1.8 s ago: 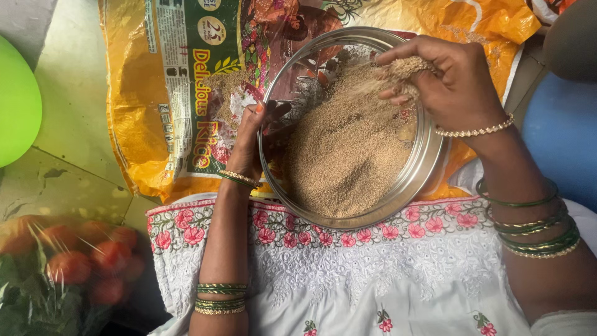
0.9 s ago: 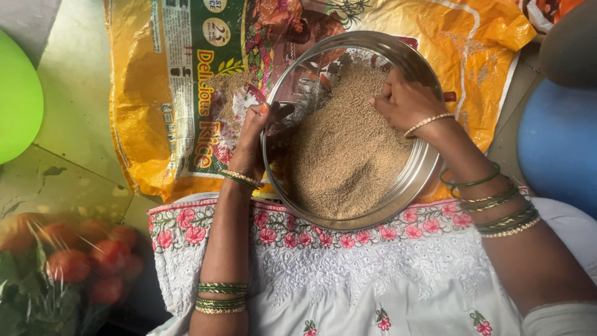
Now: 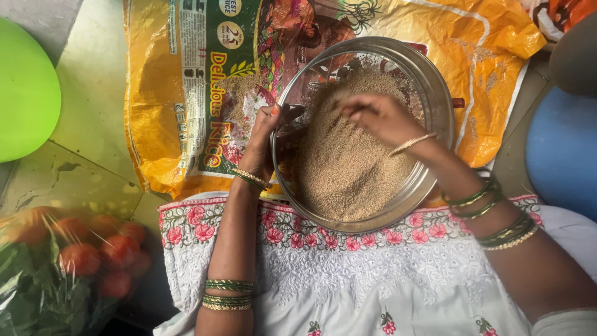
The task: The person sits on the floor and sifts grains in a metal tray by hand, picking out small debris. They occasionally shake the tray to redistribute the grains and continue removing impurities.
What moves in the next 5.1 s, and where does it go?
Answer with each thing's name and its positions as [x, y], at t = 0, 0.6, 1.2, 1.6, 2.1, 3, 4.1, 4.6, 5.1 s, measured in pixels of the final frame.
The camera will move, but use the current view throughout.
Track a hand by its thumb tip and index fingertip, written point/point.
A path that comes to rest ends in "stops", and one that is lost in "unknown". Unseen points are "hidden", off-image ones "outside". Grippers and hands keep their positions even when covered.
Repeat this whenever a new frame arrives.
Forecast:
right hand: [351, 116]/[339, 106] [335, 131]/[324, 114] [364, 90]/[372, 94] [386, 80]/[389, 76] [314, 167]/[321, 150] [378, 97]/[374, 86] [328, 179]/[322, 164] [396, 96]/[388, 106] [400, 87]/[389, 71]

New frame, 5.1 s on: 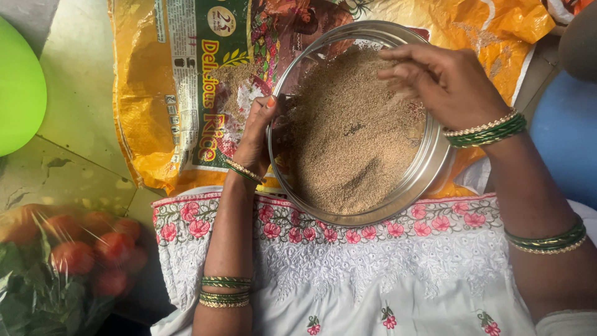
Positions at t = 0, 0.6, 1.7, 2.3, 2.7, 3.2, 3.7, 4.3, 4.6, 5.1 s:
right hand: [397, 77]/[385, 60] [387, 133]/[379, 136] [352, 132]/[337, 130] [320, 166]/[302, 163] [344, 110]/[330, 97] [304, 189]/[300, 181] [362, 142]/[348, 145] [366, 100]/[375, 112] [394, 88]/[375, 92] [380, 108]/[375, 99]

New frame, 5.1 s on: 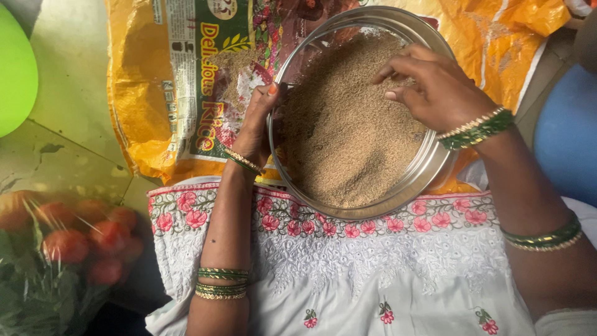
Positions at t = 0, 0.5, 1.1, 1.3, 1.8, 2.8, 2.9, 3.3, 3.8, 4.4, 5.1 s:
right hand: [388, 98]/[382, 88] [347, 127]/[359, 119] [362, 125]/[341, 132] [387, 82]/[373, 93] [400, 74]/[381, 70] [343, 129]/[344, 125] [340, 130]/[341, 126] [337, 130]/[342, 126] [459, 13]/[470, 10] [401, 83]/[415, 84] [339, 156]/[333, 146]

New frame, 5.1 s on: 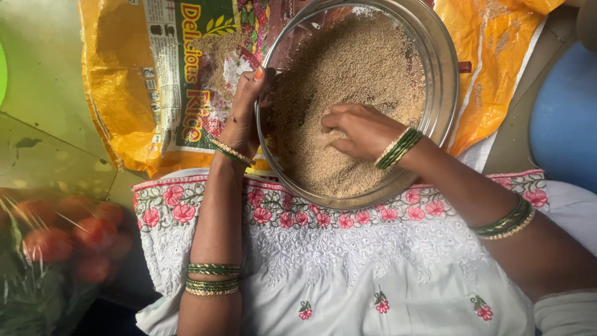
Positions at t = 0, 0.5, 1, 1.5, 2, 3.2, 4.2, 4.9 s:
left hand: [258, 76]/[263, 87] [258, 72]/[265, 81] [257, 68]/[264, 78] [258, 72]/[261, 84] [257, 74]/[261, 84] [258, 72]/[266, 74] [266, 75]/[270, 81] [270, 87]/[266, 75]
right hand: [329, 144]/[324, 133] [382, 61]/[388, 72] [396, 59]/[383, 48] [383, 107]/[369, 116] [375, 60]/[359, 56] [346, 70]/[326, 47] [333, 150]/[333, 144] [381, 74]/[380, 81]

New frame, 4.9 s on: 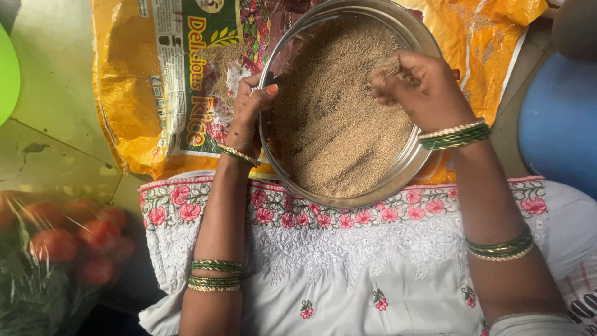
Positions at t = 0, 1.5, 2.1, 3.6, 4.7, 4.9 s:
right hand: [376, 76]/[376, 83] [315, 151]/[308, 155] [373, 80]/[364, 80] [349, 122]/[334, 120] [347, 136]/[332, 139] [361, 100]/[340, 96]

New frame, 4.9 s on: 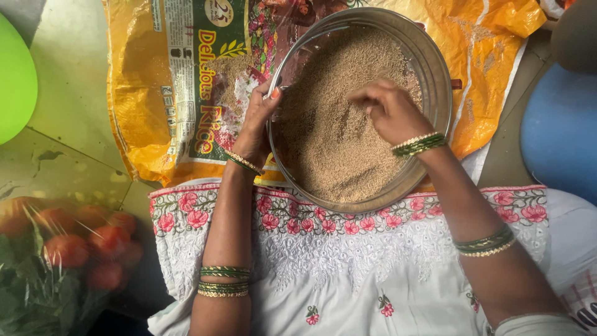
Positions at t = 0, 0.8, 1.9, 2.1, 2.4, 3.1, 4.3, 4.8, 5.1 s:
round metal sieve tray with grains: [360, 110] [358, 113] [350, 99] [351, 98] [352, 99] [350, 100] [352, 98] [350, 96] [350, 93]
left hand: [276, 96]/[276, 81] [279, 97]/[278, 83] [274, 107]/[264, 78] stops
right hand: [364, 111]/[343, 107] [317, 176]/[303, 173] [348, 128]/[368, 131] [328, 146]/[345, 135] [348, 130]/[351, 129] [338, 147]/[336, 143] [363, 90]/[361, 93] [351, 134]/[341, 132] [348, 115]/[335, 107]

